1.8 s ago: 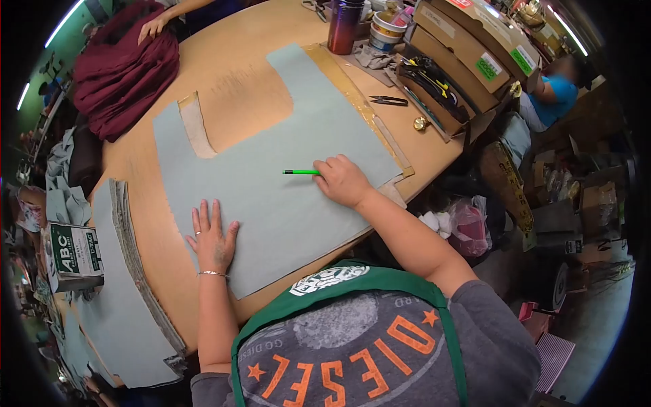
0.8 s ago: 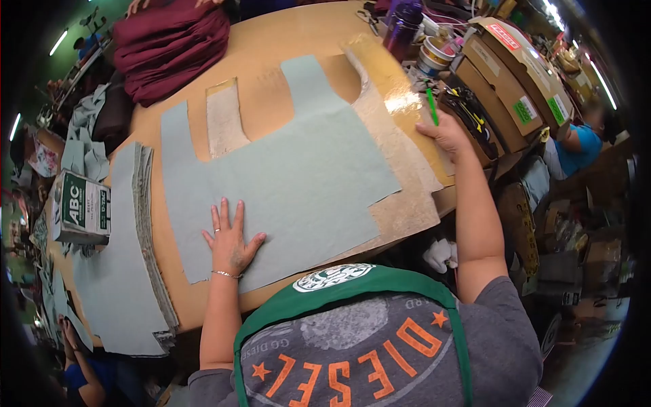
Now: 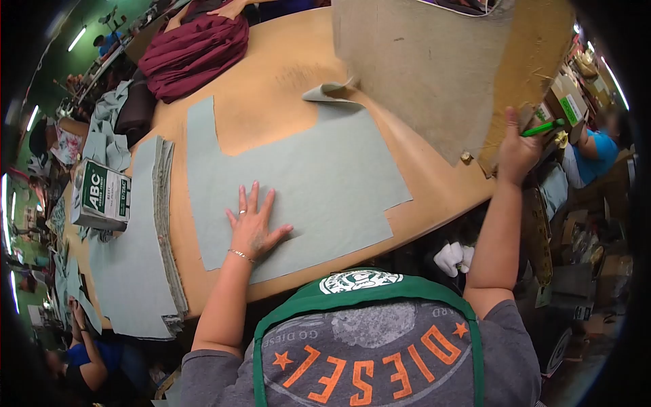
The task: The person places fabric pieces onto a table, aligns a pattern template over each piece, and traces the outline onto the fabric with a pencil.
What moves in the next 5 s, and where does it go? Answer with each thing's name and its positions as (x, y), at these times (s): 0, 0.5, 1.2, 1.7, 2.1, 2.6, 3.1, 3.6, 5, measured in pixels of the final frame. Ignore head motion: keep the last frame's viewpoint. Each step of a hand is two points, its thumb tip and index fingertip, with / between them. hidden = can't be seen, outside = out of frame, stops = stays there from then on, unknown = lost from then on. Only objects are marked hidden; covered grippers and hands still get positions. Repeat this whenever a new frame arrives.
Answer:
light blue U-shaped fabric piece: (295, 188) (308, 186) (316, 195) (290, 184) (296, 179) (281, 134) stops
beige pattern template with yellow tape: (448, 71) (464, 69) (449, 76) (444, 86) (461, 109) (213, 224) (272, 187) (299, 182) (259, 208)
green pencil: (541, 128) (533, 170) (541, 176) (565, 186) (612, 211) (506, 132) (383, 128) (379, 134) (387, 135)
left hand: (290, 226)/(271, 190) (300, 64)/(298, 71) (315, 59)/(303, 54) (361, 205)/(349, 171) (365, 201)/(353, 168) (176, 186)/(188, 163) (211, 195)/(201, 181) (221, 195)/(203, 183) (214, 201)/(201, 189)
right hand: (509, 109)/(519, 107) (509, 149)/(516, 144) (517, 159)/(527, 148) (540, 161)/(545, 157) (588, 191)/(589, 180) (482, 141)/(483, 128) (377, 139)/(391, 130) (379, 144)/(389, 128) (384, 144)/(393, 125)

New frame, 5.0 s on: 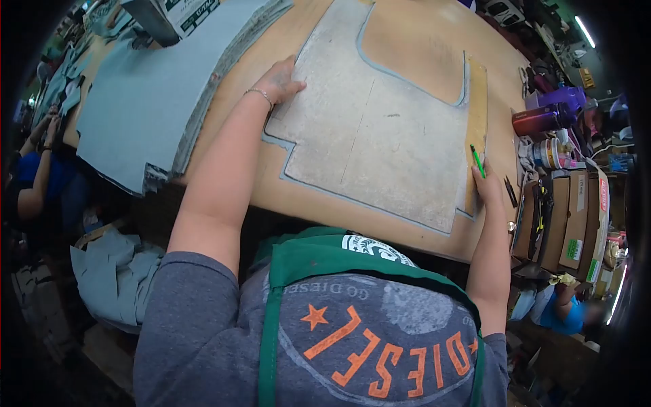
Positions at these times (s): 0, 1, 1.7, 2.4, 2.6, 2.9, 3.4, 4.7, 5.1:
beige pattern template with yellow tape: (381, 132) (382, 132) (385, 129) (394, 133) (388, 128) (387, 129) (391, 129) (404, 143) (382, 127)
green pencil: (478, 163) (484, 178) (480, 181) (481, 182) (484, 181) (491, 161) (490, 161) (492, 220) (487, 194)
left hand: (304, 84)/(297, 63) (305, 94)/(292, 60) (308, 93)/(300, 64) (368, 150)/(372, 126) (336, 108)/(330, 87) (306, 93)/(290, 73) (296, 95)/(287, 74) (306, 128)/(297, 102) (260, 127)/(271, 106)
right hand: (472, 167)/(486, 159) (470, 190)/(479, 187) (470, 191)/(480, 187) (472, 191)/(482, 185) (474, 186)/(481, 184) (481, 165)/(482, 169) (482, 165)/(485, 169) (479, 219)/(476, 219) (469, 200)/(476, 200)

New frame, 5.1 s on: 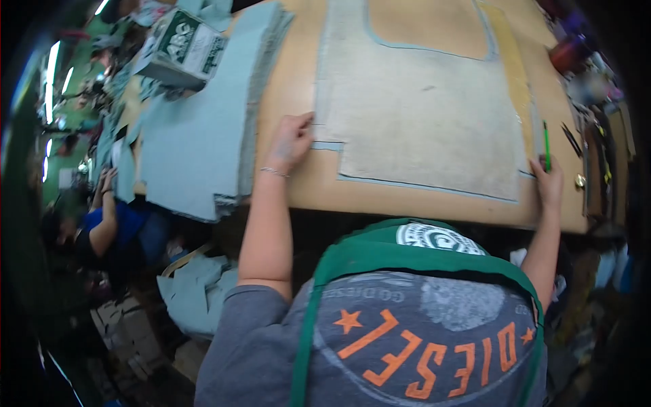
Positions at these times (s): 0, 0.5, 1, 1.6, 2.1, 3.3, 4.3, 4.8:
green pencil: (547, 149) (547, 147) (543, 146) (541, 147) (547, 148) (385, 103) (391, 102) (390, 105)
left hand: (306, 137)/(310, 115) (309, 147)/(314, 119) (306, 145)/(312, 120) (311, 138)/(309, 121) (321, 131)/(319, 101) (334, 17)/(325, 29) outside (331, 11)/(323, 4)
right hand: (531, 159)/(539, 157) (533, 159)/(539, 158) (532, 161)/(540, 159) (533, 162)/(541, 158) (534, 159)/(542, 160) (408, 105)/(409, 98) stops

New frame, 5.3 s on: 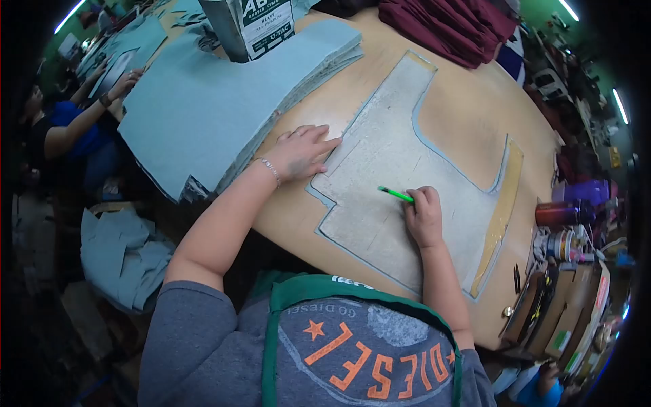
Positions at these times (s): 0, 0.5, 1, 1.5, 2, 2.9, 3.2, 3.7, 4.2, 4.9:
green pencil: (398, 194) (410, 109) (409, 84) (407, 81) (400, 85) (367, 124) (362, 113) (336, 135) (345, 131) (368, 105)
left hand: (323, 170)/(332, 145) (335, 235)/(349, 210) (358, 72)/(365, 74) (353, 193)/(372, 161) unknown
right hand: (409, 200)/(411, 194) (388, 106)/(389, 110) (389, 81)/(394, 84) (386, 79)/(391, 82) (378, 87)/(385, 89) (348, 131)/(356, 130) (341, 127)/(346, 130) (314, 161)/(322, 161) (327, 148)/(334, 146) (347, 124)/(353, 123)

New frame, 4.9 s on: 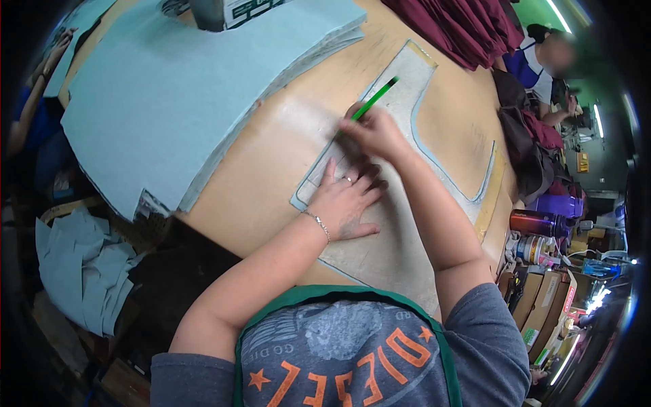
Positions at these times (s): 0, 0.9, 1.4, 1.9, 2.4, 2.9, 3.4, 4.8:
green pencil: (371, 102) (396, 166) (348, 216) (347, 220) (351, 255) (360, 239) (345, 216) (349, 275)
left hand: (376, 227)/(381, 184) (364, 206)/(370, 182) (313, 194)/(351, 145) (309, 199)/(350, 145) unknown
right hand: (343, 122)/(350, 121) (365, 160)/(369, 157) (315, 202)/(322, 205) (319, 207)/(326, 213) (325, 236)/(332, 242) (333, 225)/(339, 230) (314, 198)/(319, 204) (322, 256)/(327, 260)

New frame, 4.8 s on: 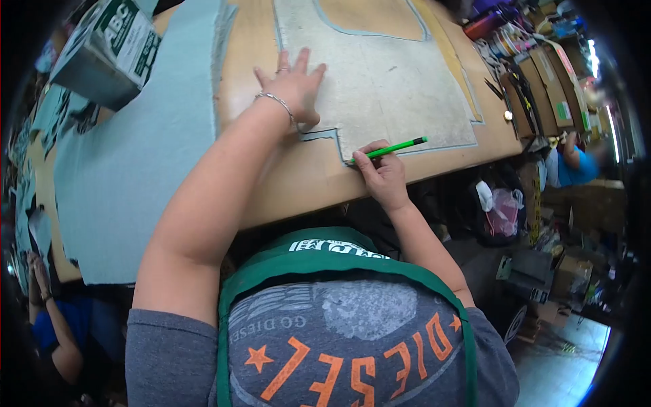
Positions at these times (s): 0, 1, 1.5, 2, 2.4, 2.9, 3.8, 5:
green pencil: (388, 151) (402, 150) (492, 134) (434, 150) (393, 151) (496, 137) (497, 136) (500, 118)
right hand: (356, 155)/(362, 155) (380, 151)/(385, 151) (475, 135)/(476, 136) (408, 150)/(411, 150) (364, 156)/(370, 154) (478, 136)/(480, 137) (485, 129)/(487, 130) (484, 117)/(485, 118)

